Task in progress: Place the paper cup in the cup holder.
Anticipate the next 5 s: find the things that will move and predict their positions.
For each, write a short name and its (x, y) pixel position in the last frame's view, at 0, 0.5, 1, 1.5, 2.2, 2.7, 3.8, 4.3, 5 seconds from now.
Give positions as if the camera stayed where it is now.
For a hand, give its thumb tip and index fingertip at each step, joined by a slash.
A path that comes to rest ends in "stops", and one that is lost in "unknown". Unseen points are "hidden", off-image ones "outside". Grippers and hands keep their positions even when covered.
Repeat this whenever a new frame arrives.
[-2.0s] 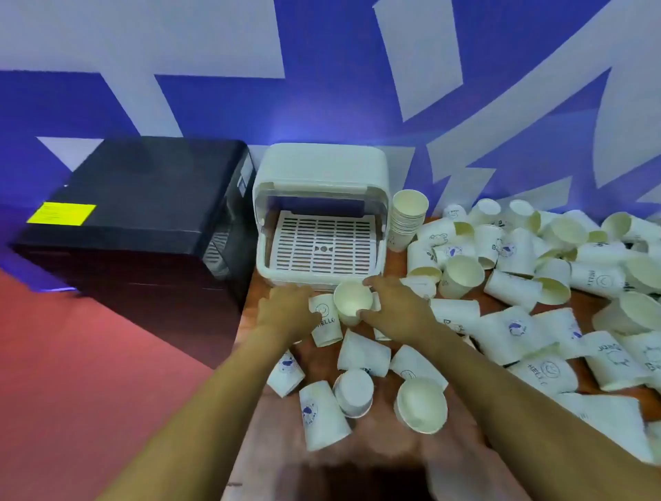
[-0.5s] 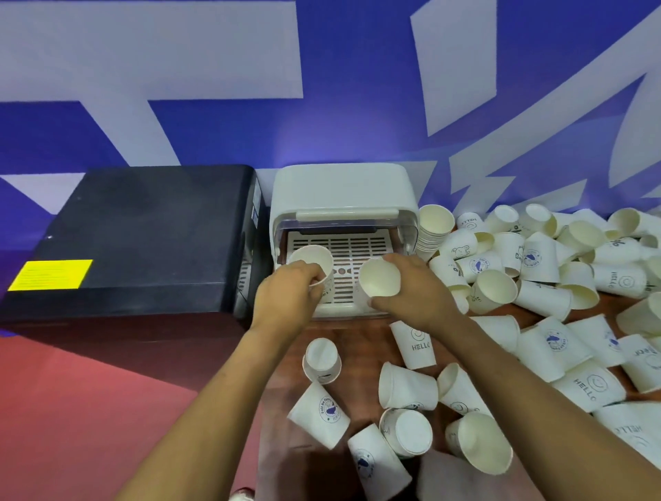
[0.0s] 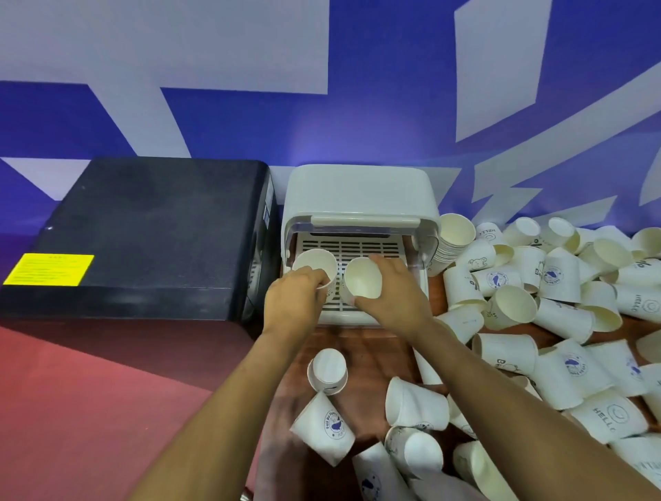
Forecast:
white paper cup: (315, 269) (311, 286) (314, 285) (319, 296) (319, 296) (319, 296) (319, 296) (319, 296) hidden
white paper cup: (362, 280) (354, 290) (349, 295) (349, 295) (349, 295) (349, 295) (349, 295) (349, 295) hidden
white paper cup: (416, 405) (416, 405) (416, 405) (416, 405) (426, 404) (394, 359) (308, 268) (309, 280) (310, 288)
white paper cup: (427, 367) (427, 367) (427, 367) (433, 356) (435, 357) (428, 338) (357, 274) (353, 281) (349, 291)
left hand: (323, 282)/(324, 279) (312, 301)/(317, 295) (327, 299)/(324, 286) (406, 382)/(397, 367) (418, 394)/(417, 367) (383, 346)/(395, 334) (305, 273)/(316, 259) (302, 309)/(314, 299) (337, 330)/(348, 315)
right hand: (351, 296)/(371, 250) (342, 306)/(363, 266) (356, 312)/(373, 268) (451, 351)/(452, 332) (442, 356)/(437, 321) (451, 333)/(446, 331) (370, 284)/(365, 274) (360, 294)/(356, 292) (393, 318)/(385, 310)

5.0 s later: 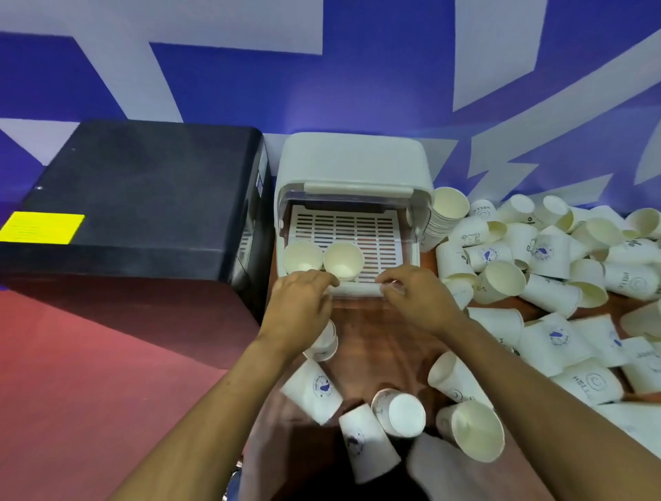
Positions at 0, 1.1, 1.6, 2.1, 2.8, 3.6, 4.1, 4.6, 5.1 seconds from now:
white paper cup: (399, 413) (411, 407) (403, 369) (366, 318) (331, 293) (308, 240) (308, 253) (302, 256) (302, 256)
white paper cup: (455, 379) (440, 371) (453, 357) (451, 323) (384, 281) (354, 245) (343, 256) stops
left hand: (326, 294)/(337, 280) (442, 405)/(404, 372) (413, 364)/(394, 341) (373, 347)/(351, 290) (351, 311)/(329, 266) (322, 256)/(298, 217) (316, 268)/(293, 232) (338, 298)/(326, 251) (373, 414)/(384, 375)
right hand: (382, 284)/(374, 278) (442, 377)/(447, 343) (453, 355)/(455, 309) (446, 327)/(452, 283) (376, 287)/(389, 238) (341, 261)/(364, 218) (332, 277)/(354, 232) (376, 300)/(385, 260) (428, 412)/(439, 382)

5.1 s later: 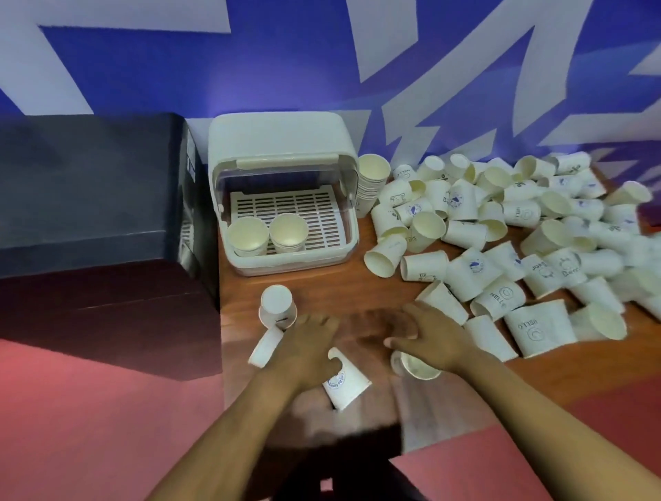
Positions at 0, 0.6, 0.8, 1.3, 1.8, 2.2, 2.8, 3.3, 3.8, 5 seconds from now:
white paper cup with blue logo: (345, 379) (333, 359) (326, 359) (357, 369) (312, 288) (243, 255) (246, 216) (252, 224) (254, 234) (246, 234)
white paper cup: (415, 365) (412, 351) (419, 350) (421, 340) (385, 294) (330, 262) (306, 209) (293, 219) (288, 230) (287, 228)
left hand: (337, 355)/(341, 322) (345, 390)/(375, 363) (351, 388)/(373, 361) (362, 388)/(367, 346) (335, 315)/(307, 267) (250, 275)/(228, 229) (263, 227)/(228, 182) (264, 230)/(232, 191) (269, 246)/(231, 207) (404, 270)/(385, 241)
right hand: (382, 340)/(388, 317) (413, 375)/(410, 317) (421, 370)/(417, 321) (421, 355)/(423, 309) (375, 296)/(385, 259) (322, 271)/(334, 223) (296, 214)/(306, 173) (282, 223)/(288, 187) (284, 238)/(288, 199) (441, 274)/(434, 246)

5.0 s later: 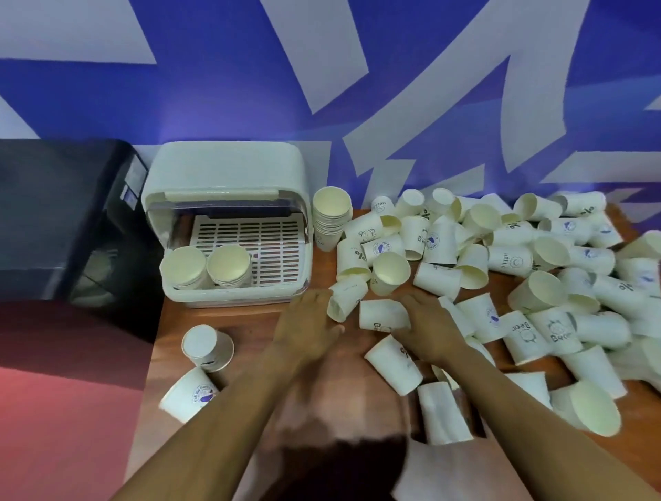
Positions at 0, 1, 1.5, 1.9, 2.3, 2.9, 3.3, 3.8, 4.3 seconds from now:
white paper cup: (346, 297) (347, 294) (325, 292) (263, 291) (185, 273) (163, 247) (179, 256) (188, 265) (181, 265)
white paper cup with bear print: (383, 315) (380, 317) (381, 302) (331, 291) (280, 293) (223, 251) (220, 260) (226, 264) (227, 261)
left hand: (345, 324)/(331, 286) (346, 312)/(329, 284) (329, 306)/(307, 271) (263, 304)/(248, 254) (186, 285)/(171, 235) (163, 257)/(149, 213) (181, 264)/(167, 227) (189, 284)/(177, 239) (238, 294)/(238, 252)
right hand: (390, 331)/(390, 296) (397, 327)/(393, 288) (396, 319)/(400, 277) (334, 306)/(345, 257) (252, 292)/(270, 251) (201, 266)/(209, 221) (203, 270)/(209, 229) (223, 285)/(226, 248) (283, 304)/(282, 276)

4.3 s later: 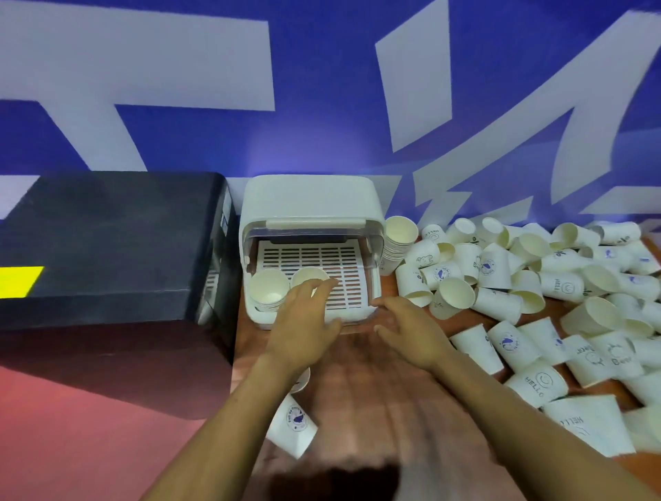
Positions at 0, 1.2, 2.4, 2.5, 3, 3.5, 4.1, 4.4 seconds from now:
white paper cup with percent sign: hidden (474, 386) (419, 330) (406, 328) (293, 302) (269, 267) (271, 275) (274, 284)
white paper cup: (476, 349) (440, 354) (448, 323) (433, 318) (371, 288) (334, 273) (313, 280) (312, 288)
left hand: (339, 316)/(335, 276) (453, 377)/(475, 350) (437, 333)/(415, 286) (424, 328)/(400, 279) (310, 306)/(287, 254) (281, 280)/(263, 230) (281, 281)/(262, 249) (282, 295)/(264, 262)
right hand: (374, 325)/(369, 298) (467, 330)/(472, 312) (465, 303)/(474, 276) (450, 302)/(456, 273) (372, 317)/(374, 268) (319, 299)/(336, 247) (300, 292)/(313, 249) (305, 305)/(315, 261)

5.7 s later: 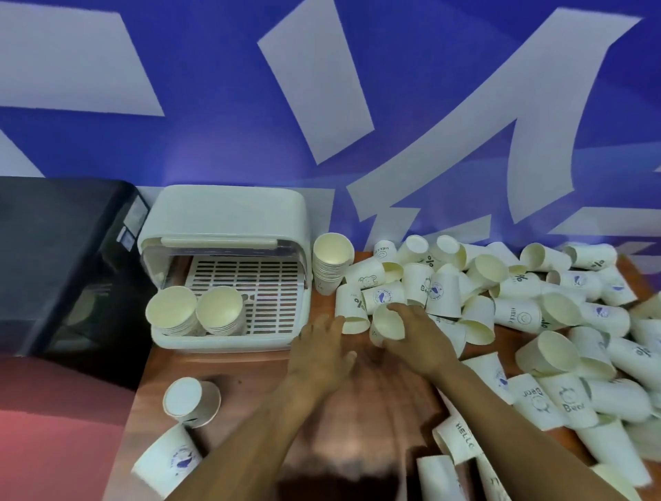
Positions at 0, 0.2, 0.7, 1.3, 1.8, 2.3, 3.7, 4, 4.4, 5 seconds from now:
white paper cup with percent sign: (351, 308) (351, 308) (355, 298) (361, 316) (322, 326) (185, 306) (175, 305) (169, 308) stops
white paper cup: (387, 324) (387, 323) (394, 319) (406, 322) (373, 323) (280, 317) (218, 308) stops
left hand: (356, 349)/(343, 314) (366, 331)/(342, 298) (372, 310)/(344, 287) (369, 332)/(354, 289) (332, 339)/(310, 290) (203, 322)/(189, 270) (183, 318)/(172, 278) (185, 317)/(171, 271) (240, 327)/(242, 292) (359, 340)/(357, 305)
right hand: (380, 337)/(387, 302) (377, 334)/(392, 295) (389, 327)/(397, 290) (400, 328)/(412, 291) (370, 331)/(380, 289) (265, 329)/(284, 282) (209, 329)/(234, 287) (220, 330)/(236, 292) (282, 335)/(290, 320) (411, 346)/(414, 331)

